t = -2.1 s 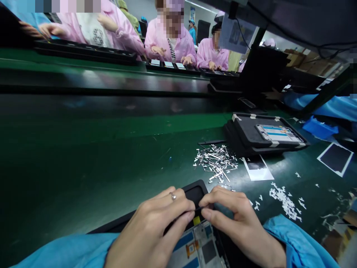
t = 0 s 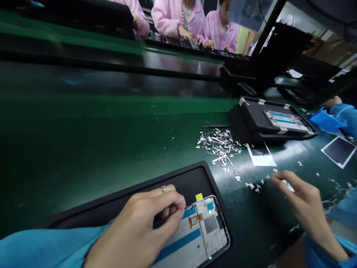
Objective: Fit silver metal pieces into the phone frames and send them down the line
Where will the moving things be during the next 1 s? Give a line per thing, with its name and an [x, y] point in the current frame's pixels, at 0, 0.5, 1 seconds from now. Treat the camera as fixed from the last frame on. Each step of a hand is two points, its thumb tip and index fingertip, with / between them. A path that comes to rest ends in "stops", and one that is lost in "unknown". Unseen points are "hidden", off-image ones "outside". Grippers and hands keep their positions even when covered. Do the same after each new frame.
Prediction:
thin silver metal strip: [189, 206] [197, 201] [198, 201]
left hand: [186, 204]/[182, 223] [194, 199]/[195, 214] [189, 195]/[195, 209]
right hand: [274, 180]/[272, 184] [253, 221]/[234, 209] [219, 232]/[205, 229]

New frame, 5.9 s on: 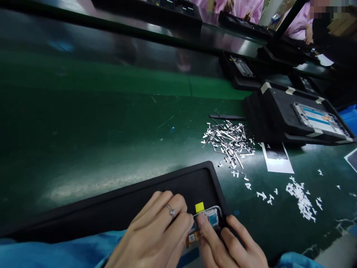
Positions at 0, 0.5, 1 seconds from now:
thin silver metal strip: [196, 214] [193, 216] [188, 219]
right hand: [215, 246]/[204, 242] [210, 250]/[205, 245] [208, 255]/[200, 241]

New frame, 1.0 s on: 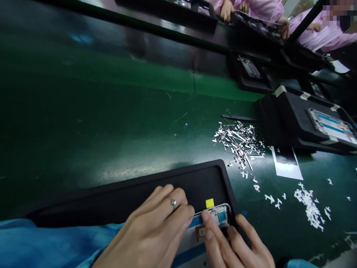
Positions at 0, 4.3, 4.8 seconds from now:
right hand: [217, 250]/[208, 236] [268, 184]/[258, 182] [253, 170]/[259, 174]

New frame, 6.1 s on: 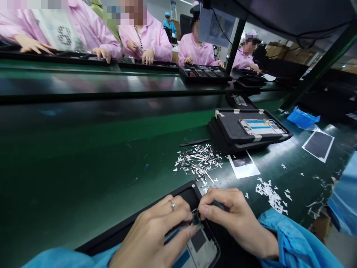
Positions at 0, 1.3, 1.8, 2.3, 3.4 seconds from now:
thin silver metal strip: [196, 212] [174, 218] [173, 231] [167, 238] [173, 236]
left hand: [193, 220]/[193, 233] [170, 220]/[170, 239] [169, 227]/[171, 246] [163, 234]/[165, 254] [162, 242]/[164, 257]
right hand: [199, 208]/[200, 222] [273, 197]/[273, 200] unknown

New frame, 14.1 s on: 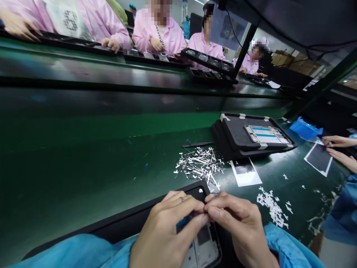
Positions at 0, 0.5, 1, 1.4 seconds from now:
thin silver metal strip: [204, 211] [208, 214] [182, 221] [194, 212]
left hand: [208, 211]/[209, 220] [200, 217]/[206, 229] [188, 212]/[186, 228] [193, 207]/[192, 222]
right hand: [210, 210]/[205, 221] [212, 207]/[213, 219] [249, 199]/[247, 206] [274, 204]/[272, 202]

